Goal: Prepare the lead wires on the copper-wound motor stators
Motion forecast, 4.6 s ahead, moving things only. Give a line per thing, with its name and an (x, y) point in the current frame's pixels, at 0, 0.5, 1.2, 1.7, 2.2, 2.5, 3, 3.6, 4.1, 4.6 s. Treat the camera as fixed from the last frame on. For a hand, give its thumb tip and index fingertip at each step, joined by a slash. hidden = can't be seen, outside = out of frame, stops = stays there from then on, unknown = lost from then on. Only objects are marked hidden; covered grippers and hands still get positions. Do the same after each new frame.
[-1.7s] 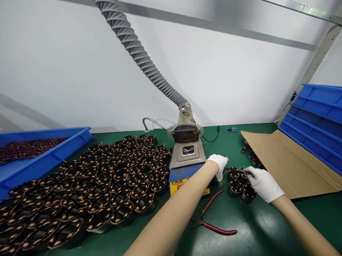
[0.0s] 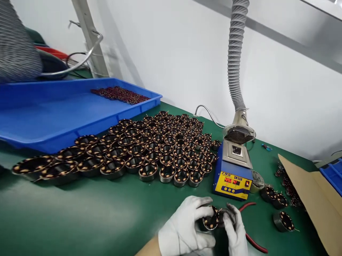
copper-wound motor stator: (211, 220) (212, 228) (212, 225) (211, 229) (213, 226) (220, 224) (214, 228) (208, 232) stops
left hand: (211, 244)/(213, 216) (214, 241)/(217, 224) (208, 197)/(212, 202) (219, 208)/(218, 211) (208, 193)/(205, 191) (216, 242)/(218, 204) (213, 200)/(210, 194) (215, 202)/(215, 201) (212, 208)/(207, 205) (215, 212)/(213, 206)
right hand: (223, 216)/(224, 206) (223, 220)/(212, 214) (222, 216)/(212, 213) (222, 216)/(209, 214) (222, 216)/(210, 215) (230, 207)/(211, 209) (223, 215)/(207, 217) (195, 239)/(207, 223) (195, 242)/(207, 227) (196, 240)/(207, 224)

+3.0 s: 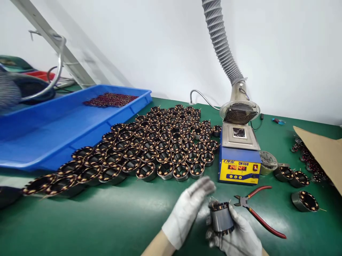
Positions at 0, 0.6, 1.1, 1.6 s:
left hand: (212, 194)/(212, 185) (217, 194)/(219, 191) (215, 200)/(212, 196) (219, 203)/(217, 196)
right hand: (228, 207)/(211, 209) (204, 228)/(215, 212) stops

